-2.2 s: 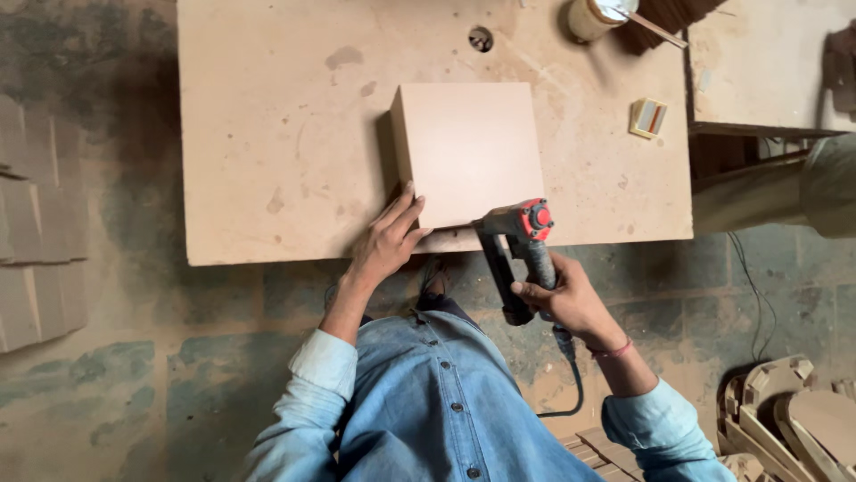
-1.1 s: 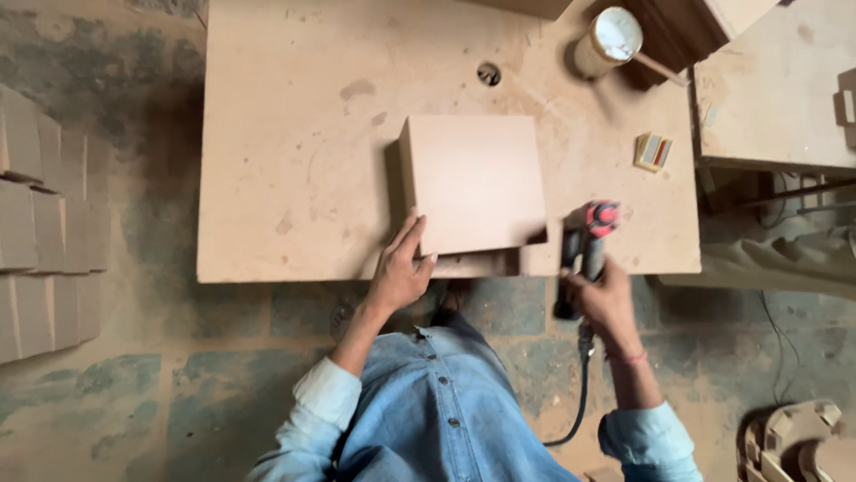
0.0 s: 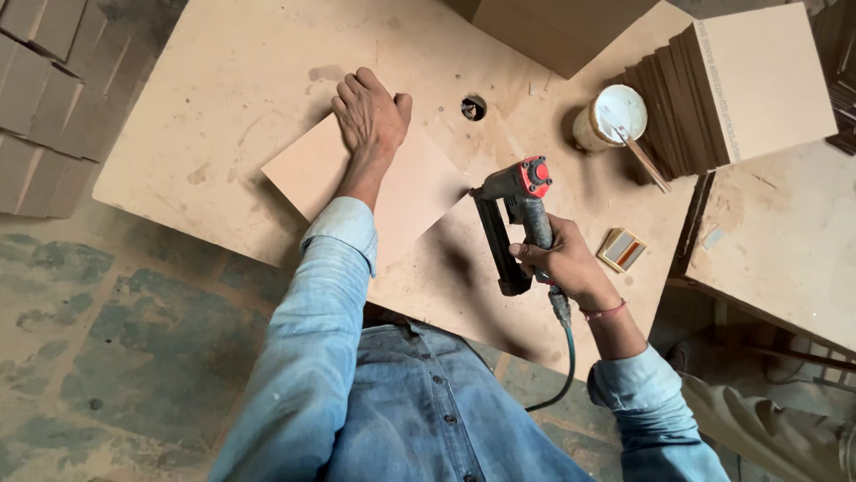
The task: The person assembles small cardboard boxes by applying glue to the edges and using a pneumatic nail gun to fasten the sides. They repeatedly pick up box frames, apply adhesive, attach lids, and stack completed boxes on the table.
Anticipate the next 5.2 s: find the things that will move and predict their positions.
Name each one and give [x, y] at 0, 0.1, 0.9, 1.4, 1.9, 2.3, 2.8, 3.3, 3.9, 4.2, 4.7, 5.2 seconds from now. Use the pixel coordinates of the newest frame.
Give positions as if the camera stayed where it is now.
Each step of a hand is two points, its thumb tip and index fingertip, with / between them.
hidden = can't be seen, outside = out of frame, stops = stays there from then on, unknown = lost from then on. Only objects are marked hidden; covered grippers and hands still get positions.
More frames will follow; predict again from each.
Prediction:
pneumatic nail gun: [514, 218] [507, 219] [512, 214] [510, 214] [507, 221] [473, 254] [445, 286] [463, 298] [625, 333] [602, 331] [598, 335] [564, 346]
closed square box: [368, 185] [365, 186] [369, 185] [371, 186] [373, 185] [384, 185] [387, 186] [388, 189] [472, 238] [468, 250] stops
left hand: [398, 96]/[369, 85] [397, 96]/[368, 84] [396, 100]/[368, 86] [398, 100]/[371, 86] [401, 99]/[372, 85] [408, 92]/[378, 85] [422, 100]/[381, 84] [417, 102]/[384, 86] [484, 356]/[485, 345] [487, 325]/[515, 286] [487, 323]/[515, 287] [486, 296]/[511, 287]
right hand: [511, 251]/[513, 230] [507, 251]/[508, 230] [514, 246]/[512, 224] [516, 247]/[513, 224] [514, 257]/[508, 231] [485, 291]/[477, 263] [459, 327]/[452, 297] [478, 338]/[471, 312] [605, 360]/[612, 360] [597, 365]/[601, 340] [597, 369]/[598, 348] [562, 386]/[567, 366]

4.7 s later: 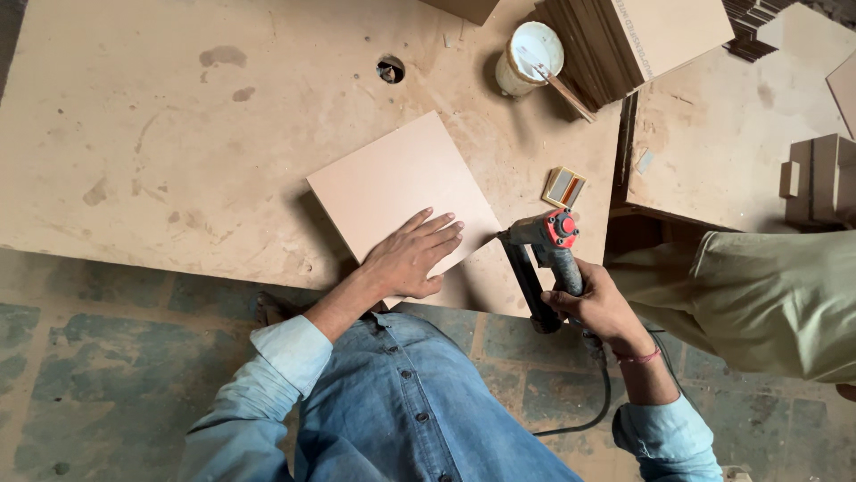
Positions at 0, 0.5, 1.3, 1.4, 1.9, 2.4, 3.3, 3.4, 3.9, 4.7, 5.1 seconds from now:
pneumatic nail gun: [542, 262] [512, 281] [469, 315] [465, 317] [464, 321] [467, 292] [447, 339] [445, 340] [380, 332] [345, 331] [318, 324]
closed square box: [404, 209] [404, 206] [403, 205] [403, 205] [402, 206] [378, 197] [358, 207] [357, 207] [357, 205] [349, 207] [345, 204]
left hand: [437, 277]/[457, 235] [431, 251]/[454, 237] [427, 249]/[452, 238] [427, 248]/[452, 238] [430, 247]/[457, 237] [330, 267]/[323, 187] [317, 282]/[300, 232] [315, 282]/[302, 232] [299, 276]/[299, 241] [262, 283]/[287, 250] [253, 287]/[288, 249]
right hand: [546, 295]/[544, 275] [517, 318]/[519, 299] [483, 355]/[480, 335] [477, 357]/[477, 341] [474, 361]/[471, 337] [458, 323]/[467, 315] [436, 374]/[448, 360] [433, 374]/[446, 364] [375, 370]/[385, 352] [336, 370]/[349, 349] [310, 367]/[322, 330]

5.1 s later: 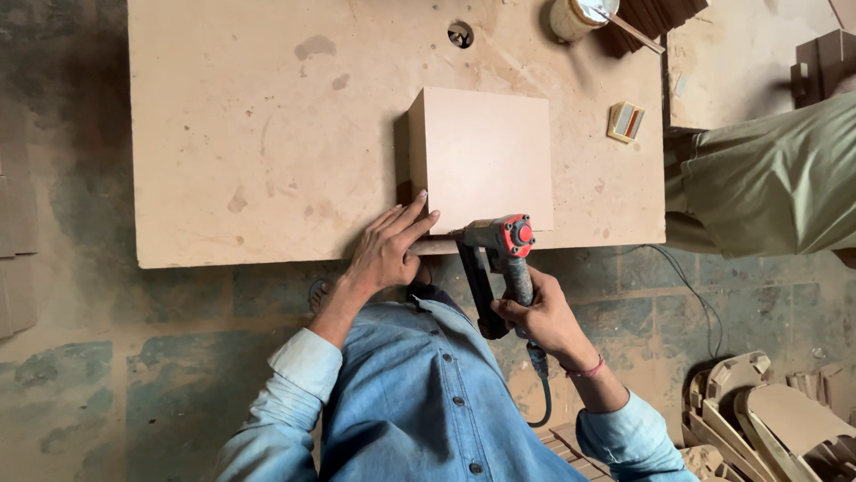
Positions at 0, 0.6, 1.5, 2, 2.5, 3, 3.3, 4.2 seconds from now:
pneumatic nail gun: [499, 266] [606, 226] [598, 171] stops
closed square box: [481, 162] [491, 167] [479, 168] [462, 174] [460, 65] outside outside outside
left hand: [405, 253]/[436, 213] [442, 242]/[433, 216] [455, 193]/[435, 158] [427, 188]/[384, 166] [409, 194]/[351, 107] outside outside outside
right hand: [495, 305]/[491, 274] [604, 235]/[601, 226] [533, 219]/[530, 207] [520, 203]/[515, 187] [533, 110]/[517, 75] outside outside outside

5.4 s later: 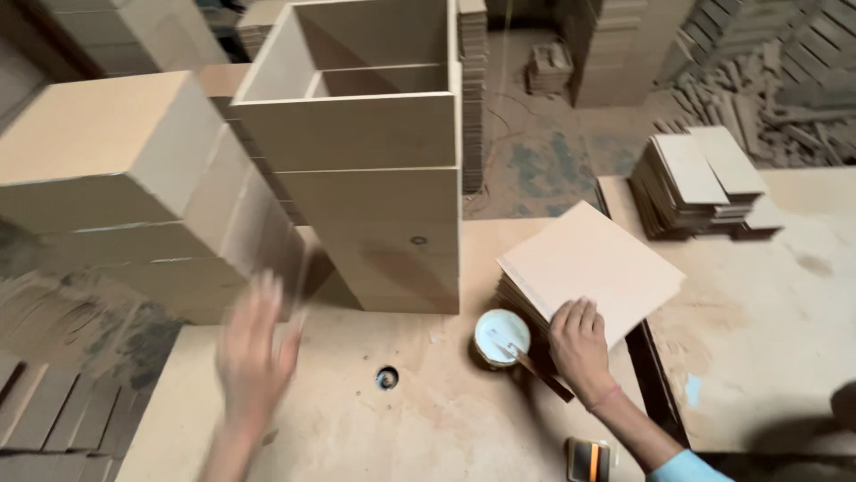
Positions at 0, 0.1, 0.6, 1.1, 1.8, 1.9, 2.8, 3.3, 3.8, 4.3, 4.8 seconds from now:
open square box frame: [354, 83] [354, 83] [270, 111] outside outside outside outside outside outside outside outside
glue spreader stick: [532, 367] [532, 367] [532, 367] [534, 346] [502, 425] [436, 453] outside outside outside outside outside
left hand: [297, 326]/[273, 290] [328, 222]/[274, 163] [267, 182]/[249, 140] outside outside outside outside outside outside outside outside
right hand: [566, 328]/[575, 299] [560, 327]/[571, 301] [536, 345]/[560, 308] [541, 350]/[544, 340] [521, 455]/[512, 452] [456, 468]/[446, 451] outside outside outside outside outside

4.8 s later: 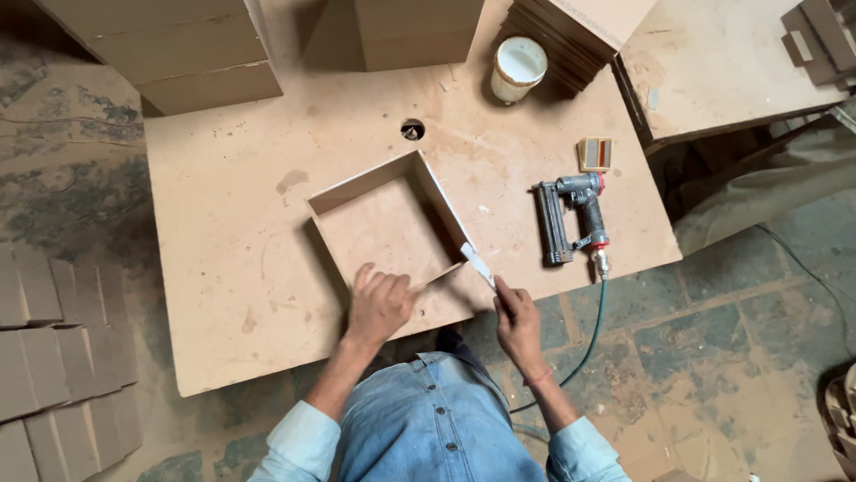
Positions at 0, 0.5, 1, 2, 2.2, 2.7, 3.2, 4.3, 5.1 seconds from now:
open square box frame: [391, 230] [389, 235] [407, 221] stops
flat square lid panel: [609, 16] [609, 16] [609, 16] [609, 16] [609, 16] [609, 16] outside [408, 219] [405, 219]
glue spreader stick: [486, 273] [467, 277] [499, 272] [394, 310] [493, 162] [535, 53] [546, 86] stops
left hand: [417, 290]/[405, 285] [324, 272]/[323, 243] [411, 286]/[396, 274] [331, 309]/[314, 293] [329, 308]/[313, 294] [324, 305]/[307, 295] [313, 277]/[297, 263] [400, 289]/[377, 256] [382, 296]/[359, 272]
right hand: [499, 304]/[497, 280] [482, 315]/[478, 281] [504, 304]/[509, 281] [428, 344]/[411, 312] [512, 197]/[508, 183] [530, 50]/[528, 26] [618, 48]/[611, 34] [464, 216]/[470, 195] [487, 267]/[481, 246]

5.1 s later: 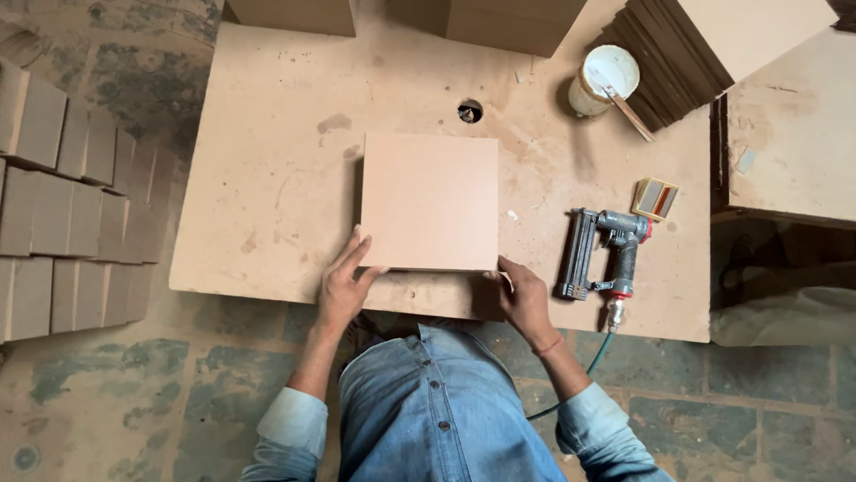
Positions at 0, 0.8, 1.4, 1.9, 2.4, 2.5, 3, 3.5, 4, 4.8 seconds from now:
pneumatic nail gun: [603, 253] [603, 254] [536, 302] [509, 309] [448, 304] [447, 305] [400, 305] [373, 300] [509, 281] [580, 200]
open square box frame: [429, 210] [429, 210] [429, 212] [428, 211] [426, 212] [427, 211] [421, 212] [418, 212] [427, 212] [401, 198]
flat square lid panel: [431, 202] [431, 202] [431, 205] [430, 204] [429, 205] [429, 204] [423, 205] [420, 204] [428, 204] [400, 190]
left hand: [382, 269]/[367, 238] [383, 271]/[369, 239] [384, 271]/[377, 244] [386, 273]/[380, 246] [383, 271]/[381, 245] [382, 270]/[381, 245] [374, 271]/[380, 246] [353, 276]/[378, 247] [374, 269]/[377, 233] [406, 99]/[372, 101]
right hand: [496, 278]/[498, 256] [603, 269]/[625, 272] [541, 329]/[548, 305] [512, 337]/[522, 318] [459, 338]/[470, 317] [457, 337]/[469, 321] [418, 340]/[432, 319] [393, 336]/[407, 313] [500, 299]/[511, 300] [573, 232]/[573, 215]

